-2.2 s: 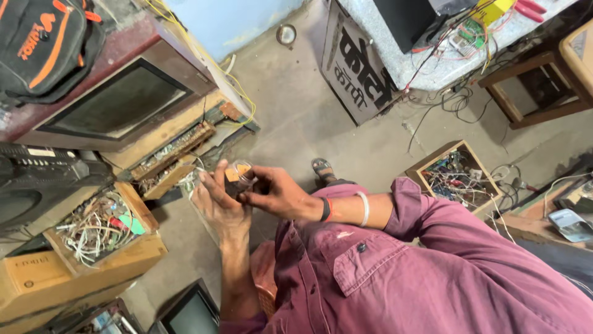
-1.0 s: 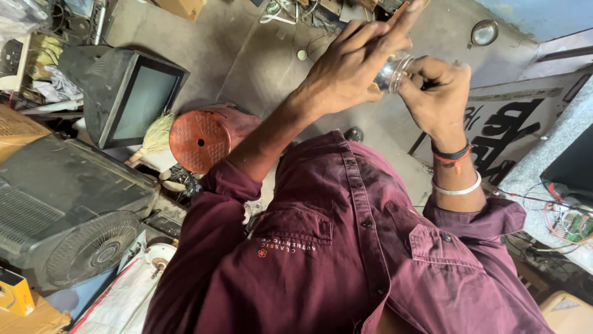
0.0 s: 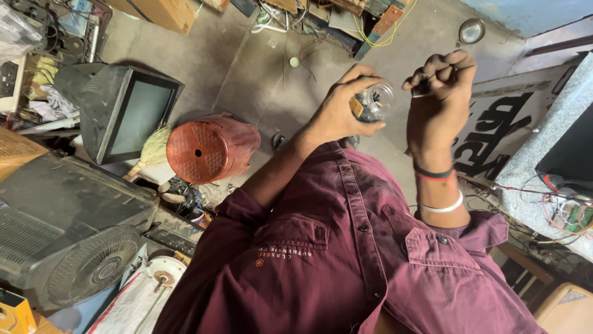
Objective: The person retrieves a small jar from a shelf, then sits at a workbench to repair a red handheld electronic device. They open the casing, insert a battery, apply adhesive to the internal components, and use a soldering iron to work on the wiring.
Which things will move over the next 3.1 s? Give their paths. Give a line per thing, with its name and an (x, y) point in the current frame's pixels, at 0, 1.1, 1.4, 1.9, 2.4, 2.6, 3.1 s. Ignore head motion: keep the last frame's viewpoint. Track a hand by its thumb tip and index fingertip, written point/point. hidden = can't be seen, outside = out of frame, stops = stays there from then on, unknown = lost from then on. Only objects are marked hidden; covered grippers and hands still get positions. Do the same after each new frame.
small clear jar: (372, 102) (261, 98) (254, 107) (297, 70) outside outside outside
pale yellow jar lid: (294, 62) (294, 62) (291, 66) (315, 69) outside outside outside
left hand: (379, 126)/(383, 83) (270, 96)/(256, 85) (264, 106)/(250, 97) (309, 78)/(299, 60) outside outside outside
right hand: (438, 77)/(449, 63) (284, 63)/(287, 51) (283, 69)/(286, 60) (317, 69)/(312, 62) outside outside outside

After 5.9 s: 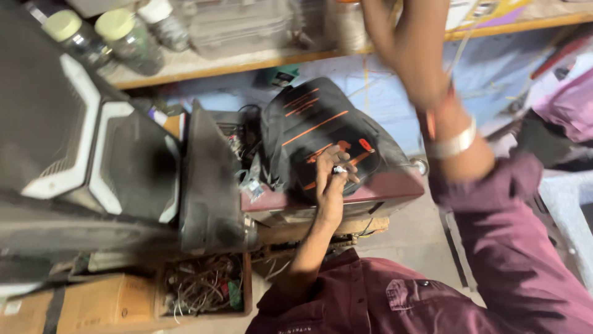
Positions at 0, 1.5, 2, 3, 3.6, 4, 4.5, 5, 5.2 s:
small black switch: (339, 170) outside outside outside hidden hidden hidden hidden outside
left hand: (346, 172)/(337, 147) outside outside outside outside outside outside outside outside
right hand: (376, 62)/(386, 58) outside outside outside outside outside outside outside outside

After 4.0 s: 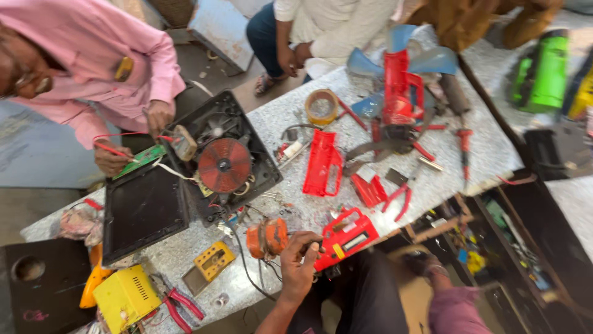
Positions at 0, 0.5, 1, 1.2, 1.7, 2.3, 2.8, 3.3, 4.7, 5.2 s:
small black switch: hidden hidden hidden (351, 266) (367, 245) (338, 224) (342, 220) (342, 219) (340, 223) (348, 236)
red plastic torch casing: (345, 239) (345, 239) (345, 239) (345, 239) (345, 239) (356, 237) (359, 236) (361, 228) (355, 232) (363, 244)
left hand: (316, 246)/(319, 241) (323, 250)/(322, 243) (349, 285)/(325, 280) (359, 277)/(333, 275) (373, 254)/(344, 261) (356, 256)/(320, 249) (355, 258)/(326, 240) (340, 230)/(333, 227) (337, 251)/(315, 239) (343, 271)/(327, 262)
right hand: (408, 243)/(410, 248) (406, 226)/(410, 230) (438, 261)/(445, 263) (431, 249)/(436, 246) (379, 259)/(367, 253) (347, 231)/(337, 231) (346, 225)/(336, 218) (346, 227)/(336, 223) (380, 228)/(371, 205) (395, 234)/(389, 224)

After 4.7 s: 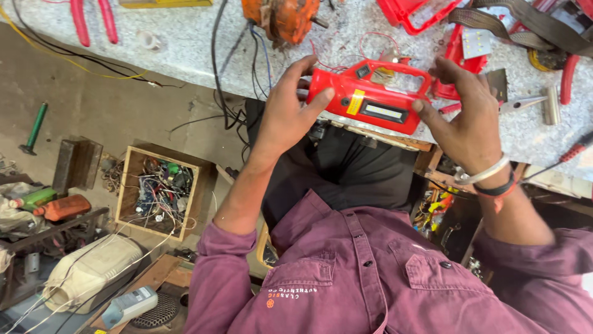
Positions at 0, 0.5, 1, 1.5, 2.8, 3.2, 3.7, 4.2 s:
small black switch: (362, 71) (356, 97) (350, 122) (357, 148) (397, 85) (403, 74) (391, 96) (381, 116)
red plastic torch casing: (371, 96) (364, 119) (359, 131) (370, 138) (405, 92) (406, 89) (406, 95) (398, 103)
yellow battery: (382, 76) (382, 76) (382, 76) (396, 98) (427, 70) (434, 66) hidden hidden
left hand: (332, 95)/(317, 59) (318, 123)/(312, 91) (317, 129)/(310, 102) (326, 137)/(320, 121) (356, 101)/(347, 73) (358, 66)/(353, 60) (352, 76)/(345, 81) (271, 150)/(262, 141)
right hand: (415, 105)/(438, 65) (416, 134)/(426, 114) (404, 125)/(410, 90) (421, 120)/(421, 82) (448, 73)/(459, 67) (467, 77)/(460, 66) (444, 143)/(448, 143) (397, 165)/(407, 162)

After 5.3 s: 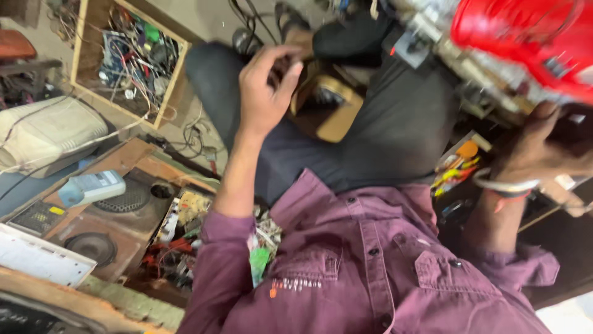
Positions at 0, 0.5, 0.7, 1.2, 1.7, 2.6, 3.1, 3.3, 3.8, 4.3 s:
tan square stool: (329, 107) (331, 114) (336, 120) (337, 147) stops
left hand: (302, 67)/(299, 54) (317, 86)/(319, 77) (329, 90)/(331, 75) (295, 85)/(296, 74) (271, 55)/(274, 47) (280, 75)/(282, 68) (279, 75)/(282, 69) (282, 69)/(284, 60) (279, 69)/(280, 57) (337, 103)/(342, 88)
right hand: (561, 97)/(577, 96) (564, 77)/(568, 73) (552, 82)/(560, 96) outside/(557, 104) (339, 59)/(336, 59) (360, 99)/(359, 98) (353, 91)/(350, 87) (351, 76)/(347, 70) (361, 93)/(354, 70) (420, 196)/(441, 163)

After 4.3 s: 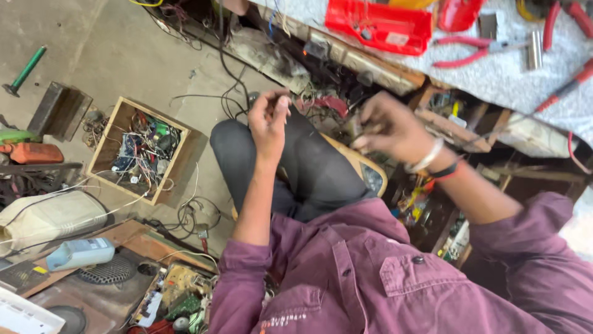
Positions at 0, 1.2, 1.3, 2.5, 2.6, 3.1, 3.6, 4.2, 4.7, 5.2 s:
red plastic torch casing: (378, 26) (378, 26) (378, 26) (378, 26) (378, 26) (378, 26) (378, 26) (377, 26) (397, 4) outside
yellow LED strip with wires: (356, 128) (474, 84) (473, 86) (443, 58) (431, 71) (402, 87) (383, 103) (399, 101) (426, 36) (428, 40)
left hand: (286, 93)/(288, 87) (364, 54)/(372, 13) (356, 58)/(366, 7) (345, 68)/(354, 48) (364, 80)/(372, 54) (371, 79)/(378, 64) (354, 97)/(362, 82) (350, 47)/(350, 17) unknown
right hand: (355, 143)/(361, 118) (496, 89)/(488, 61) (490, 94)/(486, 69) (453, 49)/(448, 35) (437, 63)/(429, 48) (391, 101)/(393, 77) (367, 108)/(375, 103) (377, 104)/(377, 92) (435, 14)/(432, 8) (443, 3)/outside

